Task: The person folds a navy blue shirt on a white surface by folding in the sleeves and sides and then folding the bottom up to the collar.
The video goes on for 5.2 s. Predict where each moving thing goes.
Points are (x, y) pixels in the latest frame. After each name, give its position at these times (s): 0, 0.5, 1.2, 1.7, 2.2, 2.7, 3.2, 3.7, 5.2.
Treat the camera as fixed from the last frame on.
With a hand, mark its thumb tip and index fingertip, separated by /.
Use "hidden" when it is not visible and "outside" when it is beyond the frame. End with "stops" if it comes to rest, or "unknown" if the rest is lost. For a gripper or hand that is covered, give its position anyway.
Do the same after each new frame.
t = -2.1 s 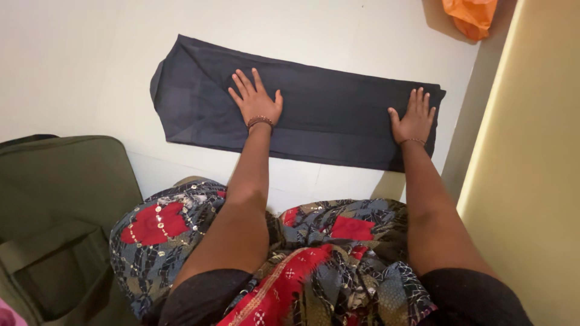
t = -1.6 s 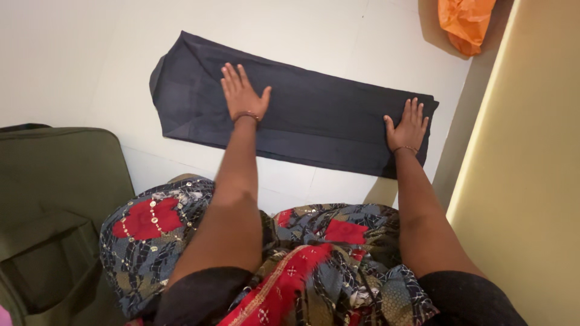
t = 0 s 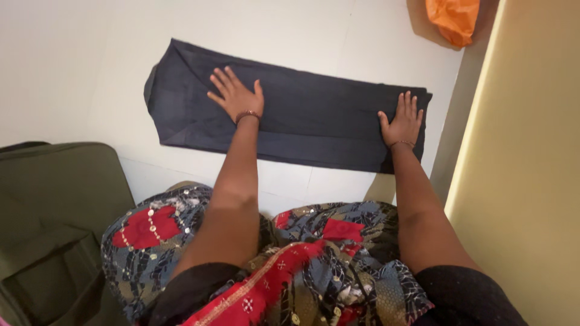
navy blue shirt: (286, 112) (286, 112) (286, 112) (286, 112) (286, 112) (286, 112) (297, 122) (292, 99) (309, 108)
left hand: (261, 84)/(231, 67) (253, 85)/(222, 71) (251, 84)/(219, 70) (252, 84)/(222, 71) (296, 131)/(291, 107) (256, 122)/(242, 100) (282, 137)/(250, 123) (264, 97)/(245, 72) (338, 163)/(339, 156)
right hand: (380, 111)/(404, 92) (335, 104)/(356, 79) (349, 105)/(376, 88) (366, 107)/(394, 91) (315, 135)/(326, 111) (363, 149)/(375, 125) (363, 147)/(370, 125) (336, 162)/(355, 138) (383, 165)/(402, 142)

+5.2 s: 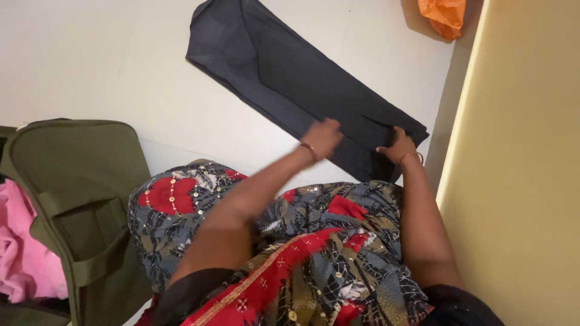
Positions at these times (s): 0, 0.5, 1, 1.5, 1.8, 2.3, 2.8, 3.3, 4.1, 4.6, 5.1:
navy blue shirt: (301, 87) (306, 94) (314, 103) (308, 110) (294, 104) (306, 119) (304, 117) (304, 116) (305, 123) stops
left hand: (331, 145)/(332, 139) (293, 135)/(295, 111) (272, 150)/(274, 128) (231, 122)/(228, 123) (209, 112)/(203, 111) (232, 123)/(229, 127) (220, 109)/(218, 98) (228, 113)/(229, 90) (217, 86)/(211, 75) (206, 72)/(202, 82) (199, 68)/(197, 76)
right hand: (377, 150)/(399, 128) (364, 170)/(369, 134) (354, 146)/(352, 119) (317, 141)/(318, 137) (324, 158)/(323, 144) (341, 135)/(340, 132) (314, 144)/(313, 129) (313, 146)/(312, 129) (274, 167)/(265, 151) (277, 165)/(262, 150) (291, 168)/(269, 154)

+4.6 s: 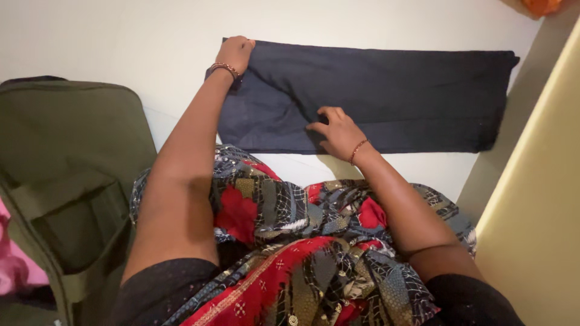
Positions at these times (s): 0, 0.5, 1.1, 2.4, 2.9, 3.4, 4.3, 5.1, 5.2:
navy blue shirt: (358, 99) (358, 98) (352, 96) (345, 103) (345, 103) (345, 103) (345, 103) (348, 98) (346, 95)
left hand: (253, 40)/(247, 52) (245, 36)/(242, 45) (272, 39)/(269, 40) (355, 320)/(392, 304) (325, 164)/(301, 155) (341, 325)/(363, 308) outside/(384, 311) (303, 127)/(307, 99) (300, 128)/(302, 103)
right hand: (324, 145)/(310, 128) (338, 148)/(315, 133) (332, 163)/(312, 141) (328, 162)/(309, 140) (331, 167)/(313, 143) (328, 165)/(313, 141) (331, 157)/(318, 133) (388, 120)/(418, 88) (385, 112)/(415, 82)

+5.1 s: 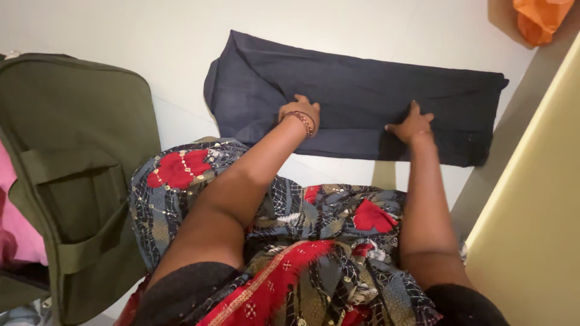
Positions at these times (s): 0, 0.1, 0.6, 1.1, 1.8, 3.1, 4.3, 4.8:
navy blue shirt: (352, 105) (350, 102) (334, 80) (331, 75) (332, 37) (380, 21) (370, 45) (362, 54)
left hand: (305, 129)/(311, 102) (303, 130)/(307, 106) (288, 109)/(289, 86) (300, 106)/(303, 69) (324, 98)/(313, 58) (329, 107)/(324, 95) (300, 137)/(296, 117) (313, 143)/(297, 134)
right hand: (387, 129)/(418, 101) (385, 122)/(415, 95) (382, 114)/(406, 90) (365, 106)/(402, 82) (360, 38)/(383, 10) (374, 159)/(381, 133) (385, 125)/(397, 111) (381, 129)/(393, 116)

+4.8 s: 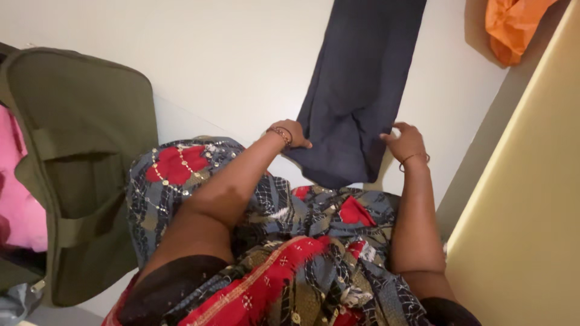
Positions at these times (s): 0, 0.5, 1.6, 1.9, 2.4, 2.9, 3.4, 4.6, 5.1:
left hand: (311, 148)/(295, 138) (309, 134)/(302, 131) (320, 138)/(305, 126) (316, 139)/(305, 131) (299, 131)/(299, 129) (310, 136)/(302, 128) (307, 139)/(300, 128) stops
right hand: (379, 138)/(391, 126) (371, 146)/(390, 152) (368, 150)/(385, 159) (365, 151)/(382, 160) (369, 141)/(385, 149) (363, 153)/(379, 158) (368, 140)/(379, 150) (366, 146)/(379, 155) (364, 149)/(379, 158)

